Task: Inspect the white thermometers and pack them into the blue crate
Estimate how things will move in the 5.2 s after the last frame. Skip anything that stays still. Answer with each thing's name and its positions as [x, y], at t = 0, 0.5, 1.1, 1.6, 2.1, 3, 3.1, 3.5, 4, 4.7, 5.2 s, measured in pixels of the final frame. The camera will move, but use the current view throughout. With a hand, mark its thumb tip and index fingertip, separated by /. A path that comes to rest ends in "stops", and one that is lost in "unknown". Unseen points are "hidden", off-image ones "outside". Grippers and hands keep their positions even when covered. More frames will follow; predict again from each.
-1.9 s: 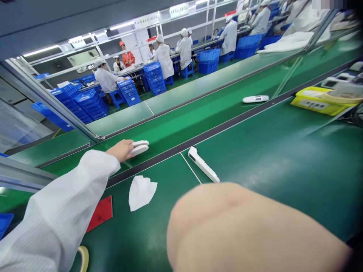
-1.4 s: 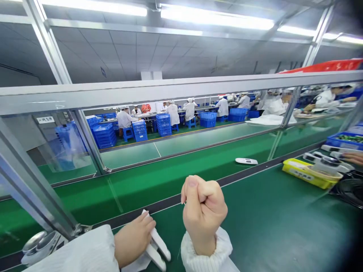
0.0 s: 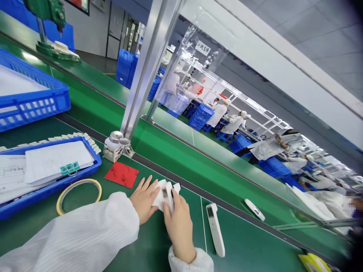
white thermometer with green and silver batteries: [168, 199] [171, 195] [162, 205] [164, 208] [164, 208] [153, 217] [153, 218] [152, 218] [153, 216] [149, 215] [150, 215]
white thermometer with green and blue batteries: [177, 190] [178, 188] [181, 220] [185, 212] [184, 222] [175, 224] [175, 224] [178, 225] [176, 223] [174, 224] [172, 224]
left hand: [156, 205]/[161, 188] [156, 199]/[162, 183] [173, 208]/[174, 202] [169, 219]/[172, 209] [172, 219]/[171, 217] [161, 195]/[171, 202] [161, 195]/[171, 203] [160, 196]/[169, 203] [161, 194]/[169, 202] [158, 191]/[164, 193] [159, 191]/[165, 201]
right hand: [168, 202]/[173, 190] [170, 195]/[170, 193] [185, 216]/[178, 202] [178, 219]/[179, 204] [181, 217]/[177, 209] [184, 206]/[174, 203] [184, 206]/[174, 202] [188, 206]/[175, 205] [185, 206]/[176, 204] [181, 209]/[170, 201] [178, 210]/[168, 210]

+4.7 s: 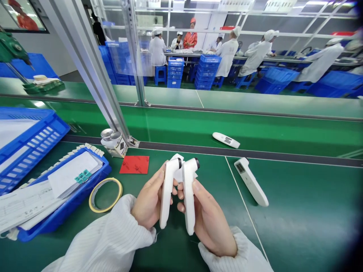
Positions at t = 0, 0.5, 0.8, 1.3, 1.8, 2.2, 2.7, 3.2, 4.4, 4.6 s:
white thermometer with green and silver batteries: [167, 193] [167, 193] [165, 195] [153, 188] [153, 192] [160, 198] [164, 206] [167, 209] [159, 194] [160, 197]
white thermometer with green and blue batteries: [189, 195] [188, 196] [186, 197] [168, 194] [166, 198] [174, 209] [175, 224] [180, 227] [173, 201] [174, 203]
white thermometer: [226, 140] [226, 140] [226, 140] [226, 140] [203, 141] [214, 176] [219, 173] stops
left hand: [165, 170]/[175, 169] [166, 169]/[176, 176] [174, 179]/[175, 178] [168, 176]/[164, 168] [168, 180]/[161, 168] [177, 189]/[171, 172] [184, 204]/[179, 182] [188, 208]/[183, 186] [176, 185]/[168, 174] [175, 181]/[170, 178]
right hand: [193, 179]/[180, 175] [191, 181]/[179, 184] [189, 184]/[176, 177] [197, 150]/[203, 137] [205, 141]/[211, 138] [214, 177]/[220, 169] [185, 195]/[185, 183] [188, 200]/[186, 188] [180, 193]/[173, 179] [177, 192]/[172, 178]

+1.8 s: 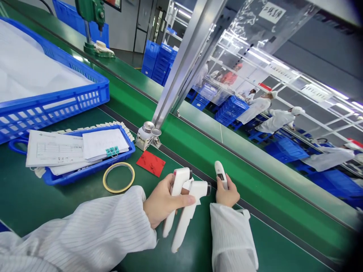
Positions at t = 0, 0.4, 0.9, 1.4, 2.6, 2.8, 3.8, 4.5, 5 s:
white thermometer with green and silver batteries: [174, 200] [177, 210] [178, 219] [181, 224] [174, 205] [176, 208] [176, 204] [175, 201] [179, 204]
white thermometer with green and blue batteries: [187, 214] [189, 227] [189, 243] [193, 248] [185, 218] [186, 220] [194, 223] [202, 222] [205, 221]
white thermometer: [221, 175] [221, 213] stops
left hand: [197, 198]/[187, 183] [200, 211]/[193, 190] [205, 229]/[196, 203] [207, 234]/[198, 209] [197, 205]/[186, 190] [197, 202]/[187, 194] [178, 177]/[188, 197] [176, 177]/[188, 193] [179, 180]/[198, 197]
right hand: [219, 175]/[225, 175] [221, 214]/[226, 209] [207, 221]/[210, 209] [207, 226]/[210, 215] [194, 214]/[188, 196] [193, 212]/[187, 194] [203, 209]/[189, 219] [210, 211]/[199, 205] [226, 219]/[206, 197]

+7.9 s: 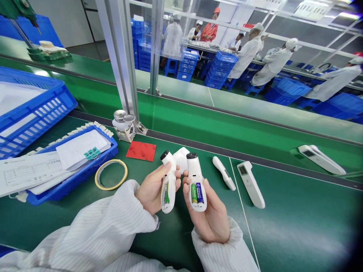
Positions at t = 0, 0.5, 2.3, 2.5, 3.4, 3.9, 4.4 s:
white thermometer with green and silver batteries: [168, 181] [168, 181] [163, 160] [153, 161] [168, 197] [168, 194] [155, 157]
white thermometer with green and blue batteries: [196, 182] [191, 182] [188, 186] [201, 200] [200, 211] [200, 211] [211, 188]
left hand: [171, 164]/[177, 166] [169, 164]/[176, 167] [151, 148]/[154, 145] [154, 141]/[154, 146] [182, 176]/[173, 175] [180, 173]/[173, 173] [150, 146]/[151, 146]
right hand: [202, 177]/[194, 168] [196, 178]/[190, 170] [205, 187]/[198, 179] [224, 185]/[211, 177] [206, 178]/[196, 182] [209, 180]/[198, 180] [230, 183]/[222, 175]

